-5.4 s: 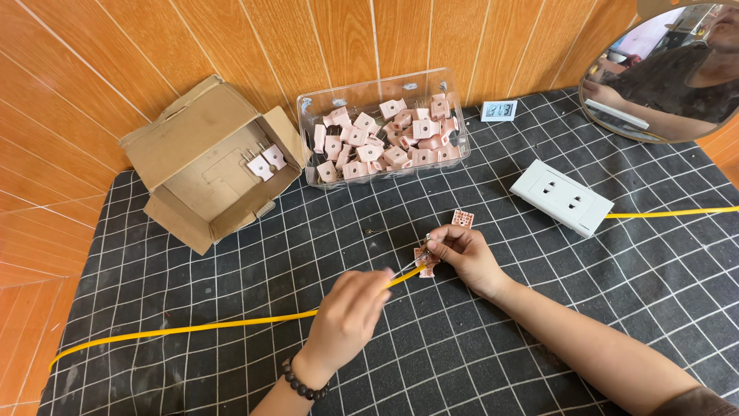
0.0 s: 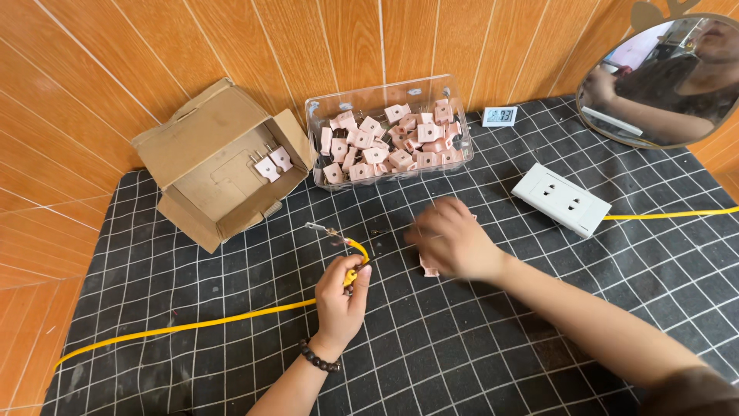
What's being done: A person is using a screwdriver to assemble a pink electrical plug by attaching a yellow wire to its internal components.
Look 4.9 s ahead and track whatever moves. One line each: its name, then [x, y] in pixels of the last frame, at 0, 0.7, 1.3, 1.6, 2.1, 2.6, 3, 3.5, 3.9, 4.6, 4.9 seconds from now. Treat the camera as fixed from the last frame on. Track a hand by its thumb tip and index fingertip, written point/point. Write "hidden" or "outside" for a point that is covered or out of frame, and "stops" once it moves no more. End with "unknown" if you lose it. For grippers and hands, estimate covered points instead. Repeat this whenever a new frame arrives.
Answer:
yellow and blue screwdriver: [351, 277] [384, 281] [384, 264] [401, 279] stops
metal plug prong: hidden [428, 223] [462, 238] [459, 252] [461, 252] [461, 250] [459, 251] [454, 256] [452, 259] [451, 257] [455, 252]
left hand: [368, 270]/[368, 265] [389, 276]/[387, 272] [384, 278]/[382, 254] [399, 291]/[397, 275] [400, 292]/[399, 275] [395, 287]/[398, 276] [390, 287]/[400, 276] [397, 296]/[397, 279] [389, 287]/[391, 269] [388, 281]/[395, 276] [392, 285]/[398, 277]
right hand: [420, 260]/[418, 255] [434, 225]/[429, 225] [470, 236]/[466, 234] [468, 239]/[463, 242] [466, 244]/[454, 244] [470, 249]/[457, 242] [464, 256]/[452, 247] [459, 259]/[451, 251] stops

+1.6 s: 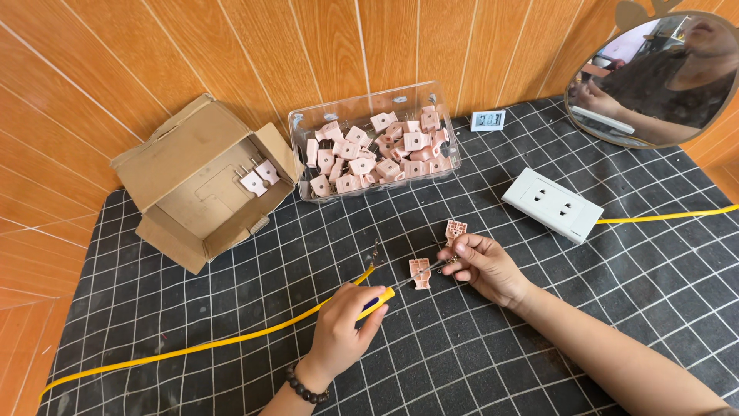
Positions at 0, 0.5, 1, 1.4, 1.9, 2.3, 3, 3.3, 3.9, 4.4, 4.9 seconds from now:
yellow and blue screwdriver: [385, 297] [384, 299] [384, 297] [384, 297] [383, 302] [377, 297] [377, 298] [381, 300] [307, 257] [328, 249] [314, 269]
yellow wire: [225, 341] [225, 341] [225, 341] [225, 341] [225, 341] [225, 341] [225, 341] [225, 341] [225, 341] [225, 341] [226, 356]
metal plug prong: [449, 261] [451, 261] [450, 260] [448, 261] [443, 267] [440, 270] [440, 267] [444, 263] [439, 269] [437, 270] [431, 278]
left hand: [386, 307]/[383, 291] [386, 308]/[385, 291] [381, 303]/[384, 292] [376, 303]/[385, 292] [384, 312]/[384, 293] [375, 303]/[377, 284] [374, 296]/[382, 290] [378, 301]/[385, 291] [313, 258]/[308, 251] [351, 274]/[347, 268] [386, 304]/[388, 292]
right hand: [458, 248]/[453, 250] [456, 253]/[443, 253] [459, 259]/[445, 252] [453, 266]/[441, 257] [448, 270]/[439, 262] [446, 274]/[437, 266] [446, 270]/[436, 262] [446, 268]/[436, 260] [440, 271]/[433, 266] [439, 272]/[431, 268] [439, 281]/[431, 273]

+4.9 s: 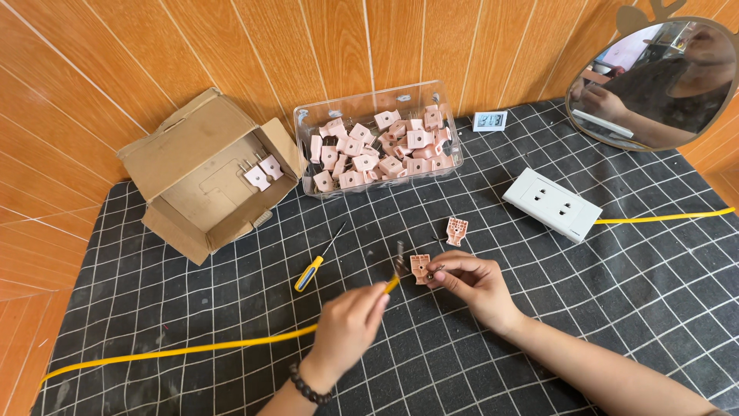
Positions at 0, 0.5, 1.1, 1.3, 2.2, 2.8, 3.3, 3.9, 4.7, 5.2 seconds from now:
yellow and blue screwdriver: [316, 263] [316, 263] [316, 263] [316, 263] [316, 263] [316, 261] [363, 285] [366, 290] [368, 295] [373, 292]
yellow wire: [229, 344] [235, 350] [235, 350] [236, 350] [243, 344] [242, 336] stops
metal plug prong: [431, 274] [426, 281] [429, 295] [430, 301] [426, 289] [434, 268] [432, 267] [429, 269] stops
left hand: [385, 299]/[387, 288] [404, 314]/[403, 300] [405, 319]/[406, 307] [404, 319]/[406, 310] [399, 310]/[399, 300] [318, 271]/[315, 255] [362, 295]/[365, 280] [366, 296]/[369, 285] [365, 296]/[365, 284] [370, 298]/[374, 290]
right hand: [438, 277]/[430, 270] [435, 286]/[431, 279] [437, 309]/[433, 302] [436, 313]/[436, 308] [432, 294]/[433, 289] [436, 265]/[432, 263] [432, 272]/[429, 268] stops

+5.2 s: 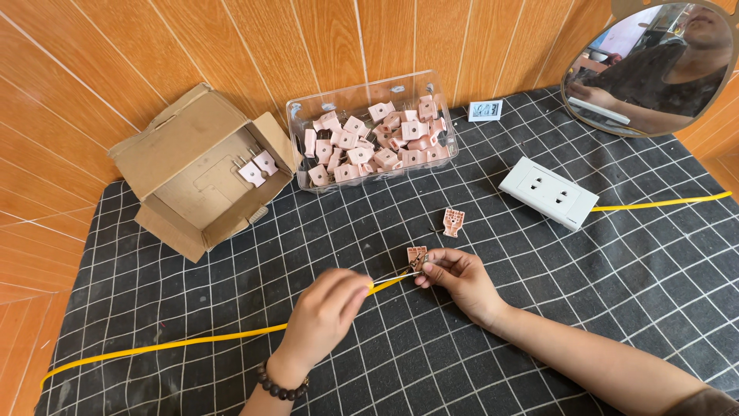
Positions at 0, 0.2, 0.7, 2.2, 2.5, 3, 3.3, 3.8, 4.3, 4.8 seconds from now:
yellow and blue screwdriver: [369, 287] [366, 288] [365, 289] [339, 264] [334, 267] stops
yellow wire: [236, 335] [236, 335] [235, 336] [236, 335] [239, 339] [238, 347] [236, 351] [235, 358] stops
pink plug casing half: [453, 221] [453, 221] [453, 221] [453, 221] [453, 221] [449, 222] [451, 222] [436, 247] [430, 254] [426, 257]
metal plug prong: [423, 263] [421, 263] [423, 262] [422, 264] [430, 260] [436, 255] [429, 246] [425, 233] [432, 241] [433, 246]
left hand: [367, 293]/[371, 285] [366, 295]/[364, 271] [364, 294]/[359, 262] [344, 273]/[344, 258] [380, 302]/[382, 285] [391, 307]/[405, 286] [393, 307]/[406, 284] [385, 302]/[404, 279] [376, 308]/[403, 281] [381, 304]/[394, 278]
right hand: [426, 267]/[422, 262] [425, 266]/[420, 262] [425, 266]/[418, 262] [424, 264]/[421, 261] [433, 264]/[429, 260] [450, 229]/[464, 198] [447, 235]/[454, 212] [431, 250]/[417, 251] [427, 264]/[413, 253] [424, 268]/[409, 252]

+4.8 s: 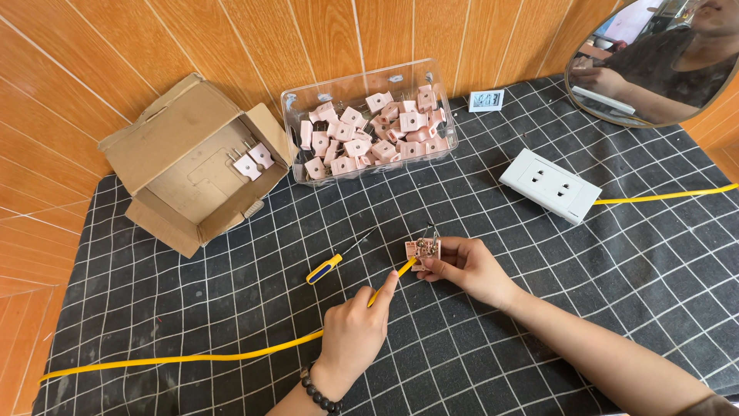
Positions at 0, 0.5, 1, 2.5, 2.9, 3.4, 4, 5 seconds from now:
yellow wire: [237, 357] [237, 358] [239, 359] [234, 367] [235, 358] [237, 338] [238, 349] [239, 350]
pink plug casing half: [427, 252] [428, 254] [431, 252] [413, 279] [417, 270] [429, 250] [420, 263] [422, 269]
metal plug prong: [434, 240] [434, 242] [438, 242] [427, 267] [428, 262] [440, 243] [432, 251] [429, 257]
left hand: [381, 300]/[395, 273] [385, 300]/[394, 275] [397, 300]/[396, 284] [410, 299]/[419, 286] [410, 292]/[417, 283] [425, 243]/[426, 228] [423, 246]/[428, 240] [428, 253]/[432, 249]
right hand: [425, 263]/[410, 247] [425, 256]/[409, 247] [432, 250]/[415, 244] [417, 281]/[402, 283] [418, 273]/[411, 281] [426, 246]/[414, 245] [418, 256]/[405, 261] [417, 265]/[408, 271]

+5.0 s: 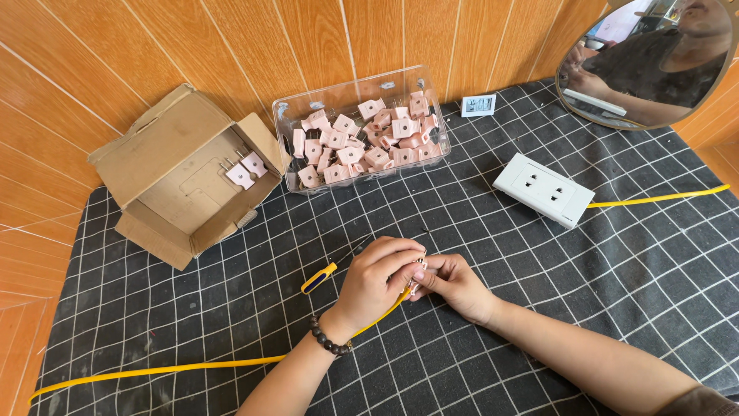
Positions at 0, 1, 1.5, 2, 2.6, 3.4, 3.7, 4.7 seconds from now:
yellow wire: [231, 363] [235, 359] [230, 365] [230, 360] [226, 360] [232, 348] [233, 353] [229, 366]
pink plug casing half: [415, 276] [412, 271] [412, 277] [416, 271] [425, 256] [429, 250] [428, 249] [429, 256]
metal plug prong: [423, 263] [420, 261] [420, 265] [428, 263] [441, 248] stops
left hand: [420, 260]/[424, 256] [413, 258]/[418, 252] [412, 264]/[417, 251] [411, 256]/[416, 250] [420, 276]/[425, 268] [419, 271]/[425, 258] [424, 277]/[433, 263] [427, 273]/[433, 282]
right hand: [411, 272]/[402, 278] [407, 271]/[402, 281] [405, 274]/[402, 285] [409, 270]/[406, 274] [419, 256]/[419, 265] [429, 247]/[418, 252] [426, 250]/[418, 257] [424, 253]/[425, 268]

